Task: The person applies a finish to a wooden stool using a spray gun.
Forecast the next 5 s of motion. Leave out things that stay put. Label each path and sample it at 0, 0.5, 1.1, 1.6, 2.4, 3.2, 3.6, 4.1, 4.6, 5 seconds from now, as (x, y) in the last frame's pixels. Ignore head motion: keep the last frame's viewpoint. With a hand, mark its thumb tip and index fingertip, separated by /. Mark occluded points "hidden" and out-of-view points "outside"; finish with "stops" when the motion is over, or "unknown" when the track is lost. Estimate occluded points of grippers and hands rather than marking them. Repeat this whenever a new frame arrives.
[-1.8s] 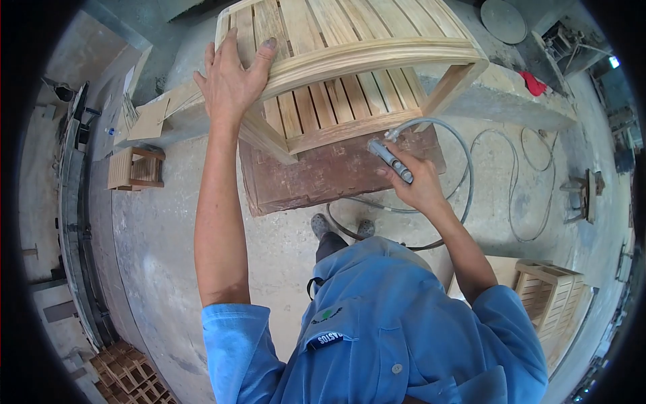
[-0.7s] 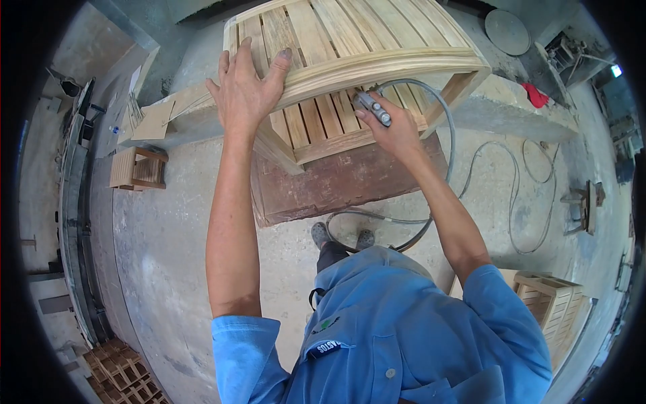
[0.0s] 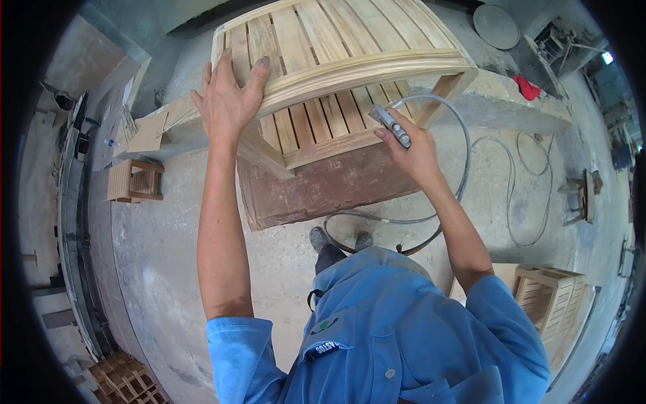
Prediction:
slatted wooden stool: (338, 77) (349, 79) (339, 73) (327, 72) (341, 65) (350, 71) (347, 70) (344, 69) (340, 67) (345, 66)
metal spray gun with hose: (391, 126) (411, 130) (396, 108) (402, 119) (388, 100) (396, 136) (388, 160) (351, 103) (418, 135) (428, 127)
right hand: (379, 132)/(387, 111) (400, 136)/(412, 115) (385, 113)/(394, 94) (392, 124)/(401, 106) (375, 105)/(386, 87) (387, 144)/(395, 122) (381, 171)/(386, 149) (340, 109)/(349, 93) (405, 143)/(416, 124) (418, 131)/(429, 115)

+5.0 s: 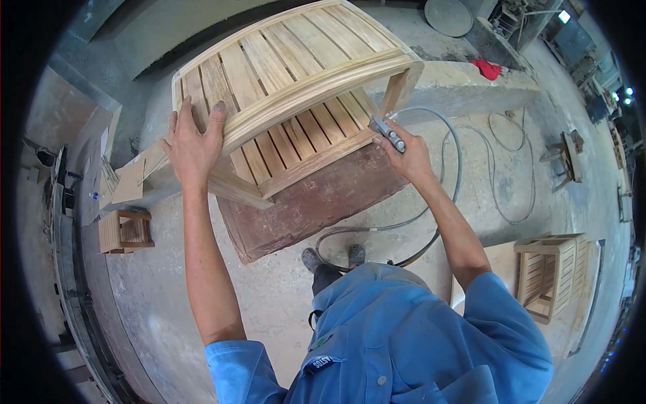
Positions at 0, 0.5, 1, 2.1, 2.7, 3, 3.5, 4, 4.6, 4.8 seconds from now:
slatted wooden stool: (292, 96) (298, 94) (304, 82) (342, 88) (307, 88) (285, 81) (276, 70) (269, 66) (280, 66) (278, 66)
metal spray gun with hose: (388, 133) (393, 139) (359, 108) (359, 189) (410, 184) (312, 148) (328, 85) (361, 72) (395, 178) (394, 178)
right hand: (378, 140)/(387, 122) (382, 143)/(392, 125) (350, 115)/(358, 98) (359, 211)/(353, 171) (410, 200)/(404, 170) (307, 168)/(313, 130) (314, 94)/(333, 69) (350, 76)/(365, 57) (387, 181)/(400, 167) (386, 184)/(401, 170)

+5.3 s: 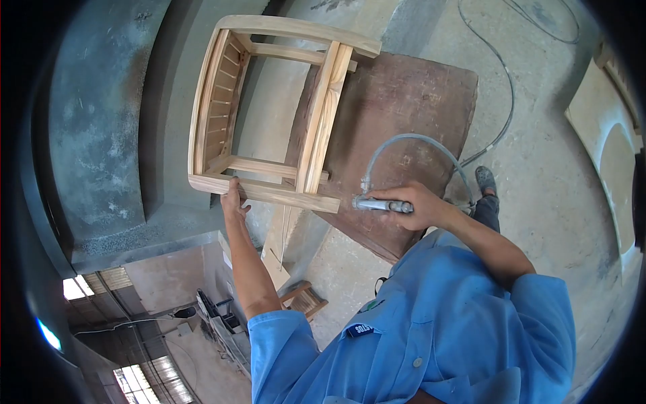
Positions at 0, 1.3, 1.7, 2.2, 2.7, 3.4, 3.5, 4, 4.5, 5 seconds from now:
slatted wooden stool: (275, 113) (276, 120) (289, 120) (312, 110) (315, 130) (309, 140) (308, 138) (309, 160) (318, 166) (321, 164)
metal spray gun with hose: (382, 204) (397, 178) (405, 159) (377, 171) (418, 209) (453, 259) (482, 256) (511, 321) (627, 255) (542, 187)
brown square turntable board: (378, 146) (378, 146) (378, 146) (387, 149) (388, 158) (370, 168) (366, 166) (376, 171) (387, 150) (392, 150)
left hand: (238, 177)/(231, 183) (244, 183)/(235, 188) (222, 174)/(193, 161) (283, 204)/(244, 174) (277, 213)/(241, 184) (250, 218)/(227, 202) (241, 224)/(216, 222) (392, 237)/(384, 223) (374, 248)/(364, 235) (414, 259)/(405, 251)
right hand: (387, 219)/(370, 196) (395, 190)/(388, 178) (407, 168)/(398, 159) (387, 185)/(363, 167) (424, 225)/(407, 202) (453, 272)/(445, 249) (480, 270)/(475, 243) (517, 346)/(504, 299) unknown

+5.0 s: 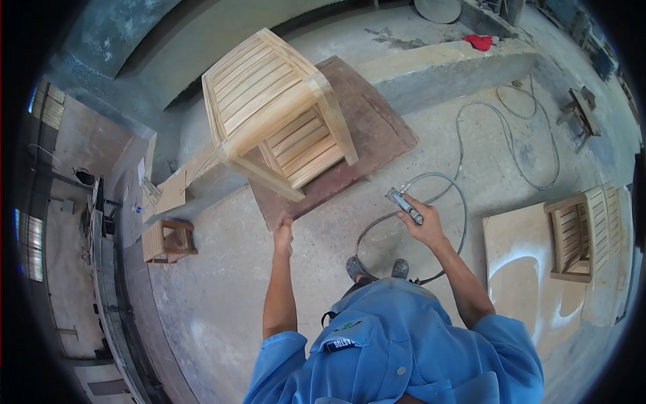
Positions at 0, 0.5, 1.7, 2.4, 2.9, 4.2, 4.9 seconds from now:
metal spray gun with hose: (405, 205) (399, 200) (359, 176) (292, 176) (324, 164) (364, 193) (320, 229)
left hand: (291, 217)/(288, 213) (322, 340)/(321, 340) (287, 261)/(286, 261) (266, 259)/(264, 258) (268, 247)/(267, 247) (305, 308)/(300, 308) (305, 328)/(303, 325)
right hand: (400, 215)/(404, 196) (394, 207)/(398, 189) (349, 184)/(358, 169) (284, 181)/(297, 166) (314, 171)/(329, 157) (359, 196)/(357, 193) (314, 239)/(318, 217)

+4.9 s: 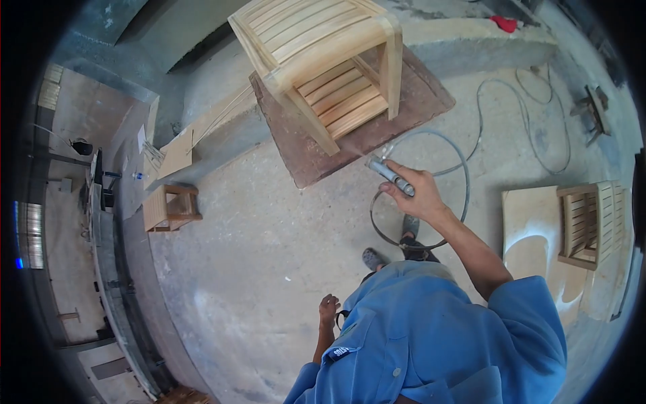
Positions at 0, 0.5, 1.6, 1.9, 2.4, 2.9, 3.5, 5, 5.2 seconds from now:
slatted wooden stool: (323, 63) (323, 63) (297, 21) (281, 6) outside outside outside stops
metal spray gun with hose: (391, 176) (404, 196) (443, 82) (456, 36) (363, 32) (294, 13) (321, 35) (315, 39) (330, 35)
left hand: (334, 296)/(330, 293) (312, 233)/(309, 228) (244, 19)/(243, 29) outside/(227, 1) outside/(239, 8) (227, 5)/(235, 11) outside/(239, 9) stops
right hand: (384, 188)/(388, 162) (398, 220)/(403, 176) (443, 95)/(443, 73) (448, 41)/(458, 31) (355, 45)/(366, 27) (291, 24)/outside (314, 42)/(326, 28) (302, 45)/(314, 33) (321, 37)/(335, 30)

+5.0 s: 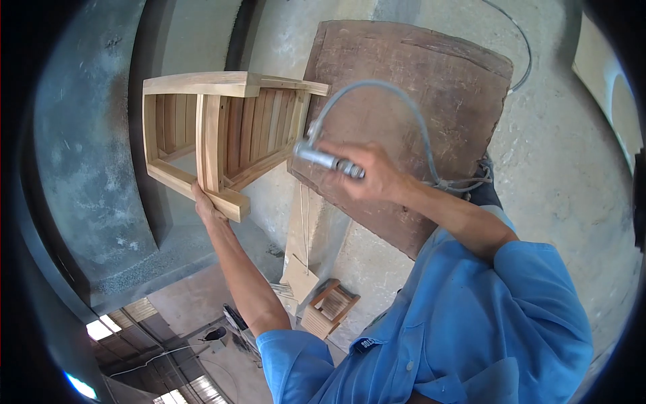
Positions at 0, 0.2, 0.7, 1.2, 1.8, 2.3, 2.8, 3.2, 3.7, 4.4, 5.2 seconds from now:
slatted wooden stool: (222, 136) (221, 136) (221, 137) (222, 136) (218, 138) (219, 142) (223, 142) (223, 140) (216, 141) (207, 132) (205, 130)
metal spray gun with hose: (328, 160) (334, 131) (324, 147) (332, 117) (323, 140) (351, 112) (331, 131) (310, 134) (337, 136) outside (215, 71)
left hand: (195, 178)/(207, 177) (194, 179)/(208, 178) (194, 179)/(206, 178) (195, 180)/(209, 179) (198, 186)/(211, 184) (203, 188)/(212, 188) (207, 192)/(219, 189) (210, 194)/(221, 192) (216, 194)/(219, 192) (218, 193)/(215, 195) (211, 188)/(210, 194)
right hand: (325, 185)/(316, 153) (329, 146)/(329, 116) (321, 161)/(322, 136) (325, 131)/(328, 110) (315, 153)/(317, 134) (342, 119)/(348, 102) (324, 140)/(324, 132) (303, 143)/(307, 138) (332, 146)/(325, 130) outside (227, 67)/(221, 64)

